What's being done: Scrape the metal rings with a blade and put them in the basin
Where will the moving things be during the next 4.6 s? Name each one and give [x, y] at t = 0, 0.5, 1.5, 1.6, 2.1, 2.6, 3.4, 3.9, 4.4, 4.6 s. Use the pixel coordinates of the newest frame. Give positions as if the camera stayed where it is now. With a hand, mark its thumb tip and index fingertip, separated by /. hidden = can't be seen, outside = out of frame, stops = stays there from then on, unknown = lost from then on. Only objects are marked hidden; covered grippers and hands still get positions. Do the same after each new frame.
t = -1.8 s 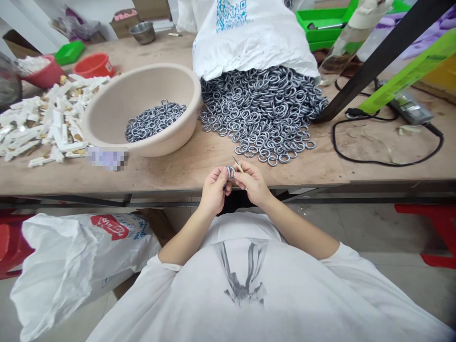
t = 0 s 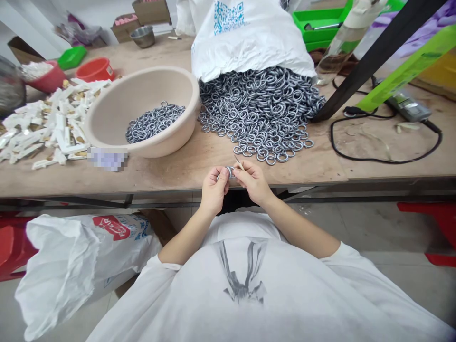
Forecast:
small blade with cream handle: [239, 164] [245, 163] [235, 178] [235, 178] [248, 171] [243, 147] [236, 165] [226, 176] stops
small bunch of metal rings: [229, 171] [231, 175] [225, 177] [225, 177] [230, 182] [224, 181] [224, 173] [219, 178] stops
left hand: [229, 168]/[226, 176] [230, 171]/[231, 179] [226, 167]/[228, 179] [226, 167]/[228, 178] [231, 174]/[232, 185] [226, 170]/[225, 180] [226, 165]/[225, 174] [224, 168]/[220, 176] [223, 170]/[218, 179] [225, 173]/[221, 183]
right hand: [233, 170]/[235, 174] [234, 169]/[240, 178] [233, 179]/[235, 185] [233, 181]/[237, 187] [241, 173]/[237, 170] [240, 152]/[241, 152] [222, 170]/[230, 170] [223, 177]/[227, 182] [220, 183]/[232, 187] [224, 176]/[233, 183]

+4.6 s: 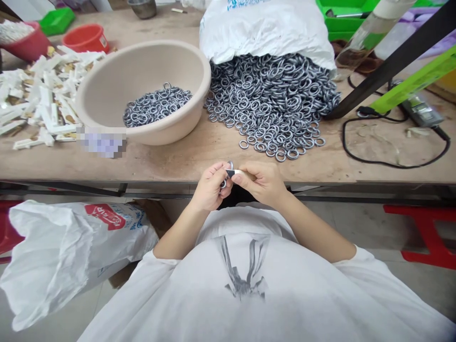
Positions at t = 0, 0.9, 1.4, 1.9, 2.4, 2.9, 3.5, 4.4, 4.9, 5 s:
small blade with cream handle: [234, 173] [243, 146] [253, 144] [261, 162] [262, 157] [243, 175] [249, 169] [262, 141] [254, 150] [251, 154]
small bunch of metal rings: [227, 174] [179, 102] hidden hidden hidden hidden hidden hidden hidden hidden
small bunch of metal rings: hidden hidden [244, 144] [248, 163] [247, 174] [238, 169] [239, 174] [232, 167] [242, 165] [239, 167]
left hand: [237, 166]/[229, 177] [170, 91]/[177, 114] [189, 95]/[180, 98] [250, 161]/[245, 173] [252, 162]/[242, 177] [242, 158]/[233, 174] [244, 166]/[236, 181] [235, 159]/[230, 172] [244, 165]/[236, 170] [247, 167]/[237, 170]
right hand: [235, 170]/[241, 177] [241, 150]/[242, 147] [247, 146]/[247, 149] [253, 165]/[250, 160] [251, 160]/[250, 167] [241, 176]/[240, 183] [245, 171]/[243, 164] [249, 142]/[248, 146] [247, 156]/[246, 165] [242, 160]/[242, 165]

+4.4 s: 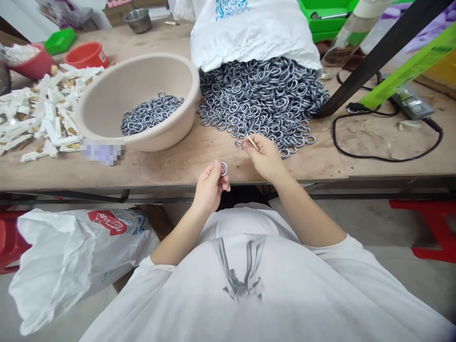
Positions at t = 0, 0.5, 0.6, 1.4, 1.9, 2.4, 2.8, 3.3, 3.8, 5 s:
small blade with cream handle: [253, 143] [242, 151] [240, 155] [241, 162] [242, 161] [236, 167] stops
small bunch of metal rings: [223, 169] [233, 166] [230, 168] [224, 168] [230, 170] [224, 173] [227, 174] [227, 177] [228, 178] [229, 185]
left hand: [224, 161]/[223, 174] [234, 166]/[229, 172] [236, 168]/[229, 171] [235, 166]/[225, 169] [232, 166]/[227, 172] [233, 168]/[227, 173] [230, 168]/[227, 174] [232, 168]/[230, 175] [234, 168]/[230, 176] [235, 171]/[233, 181]
right hand: [240, 144]/[240, 148] [235, 157]/[237, 166] [231, 161]/[234, 167] [233, 165]/[233, 167] [233, 165]/[235, 171] [225, 171]/[230, 175] [225, 170]/[232, 172] [227, 169]/[231, 173] [229, 169]/[231, 173] [227, 173]/[233, 170]

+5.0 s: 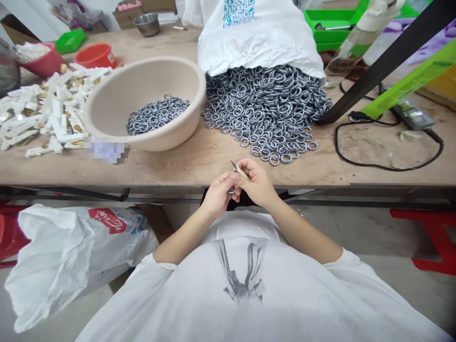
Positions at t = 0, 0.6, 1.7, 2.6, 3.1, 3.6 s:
small blade with cream handle: [239, 170] [240, 172] [235, 181] [235, 179] [248, 175] [241, 180]
left hand: [238, 174]/[236, 183] [239, 174]/[237, 183] [231, 168]/[228, 182] [234, 171]/[229, 184] [238, 174]/[234, 189] [241, 182]/[237, 192]
right hand: [231, 175]/[237, 173] [230, 180]/[234, 171] [231, 185]/[241, 189] [234, 178]/[240, 186] [235, 181]/[243, 178] [230, 188]/[237, 182]

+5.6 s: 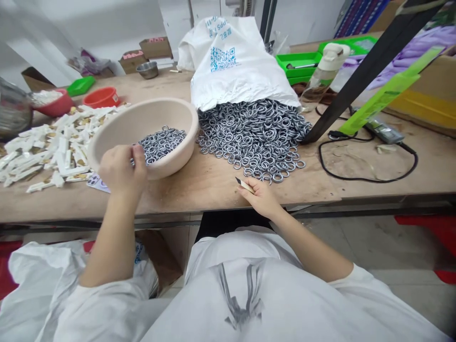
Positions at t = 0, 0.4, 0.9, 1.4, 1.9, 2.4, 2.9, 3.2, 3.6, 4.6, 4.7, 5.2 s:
small blade with cream handle: [244, 184] [256, 179] [234, 157] [233, 153] [246, 141] [238, 139] [235, 139] [236, 138] [228, 145] [238, 138] [236, 139] [240, 135]
right hand: [238, 188]/[240, 192] [247, 177]/[248, 187] [224, 156]/[229, 169] [225, 152]/[227, 163] [238, 139]/[236, 152] [229, 137]/[230, 138] [228, 143]/[227, 137] [228, 141]/[231, 140] [227, 142]/[230, 153] [231, 136]/[233, 138] [226, 142]/[230, 142] [231, 135]/[232, 145]

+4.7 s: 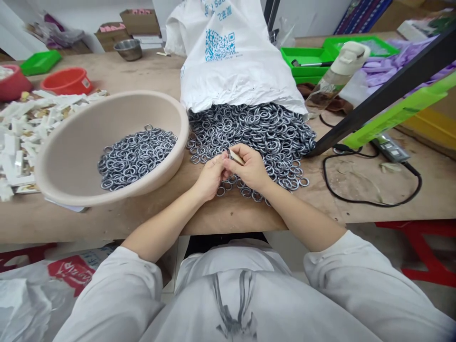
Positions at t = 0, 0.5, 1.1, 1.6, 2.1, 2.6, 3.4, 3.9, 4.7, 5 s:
small blade with cream handle: [235, 156] [240, 152] [233, 159] [237, 149] [241, 151] [227, 174] [235, 221] [229, 237] [219, 188] [224, 191]
silver metal ring: [227, 155] [228, 160] [222, 157] [225, 159] [231, 162] [183, 184] [221, 224] [221, 234] [210, 229] [203, 227]
left hand: [231, 151]/[226, 166] [231, 152]/[226, 167] [221, 144]/[219, 163] [229, 149]/[224, 167] [234, 156]/[228, 170] [186, 174]/[189, 170] [223, 223]/[220, 225] [223, 235]/[220, 235] [212, 226]/[214, 221] [208, 217]/[208, 213]
right hand: [223, 162]/[227, 156] [230, 154]/[230, 160] [226, 157]/[227, 166] [233, 148]/[233, 156] [231, 151]/[233, 159] [221, 176]/[224, 176] [217, 246]/[228, 219] [227, 250]/[231, 244] [221, 193]/[222, 187] [219, 196]/[223, 200]

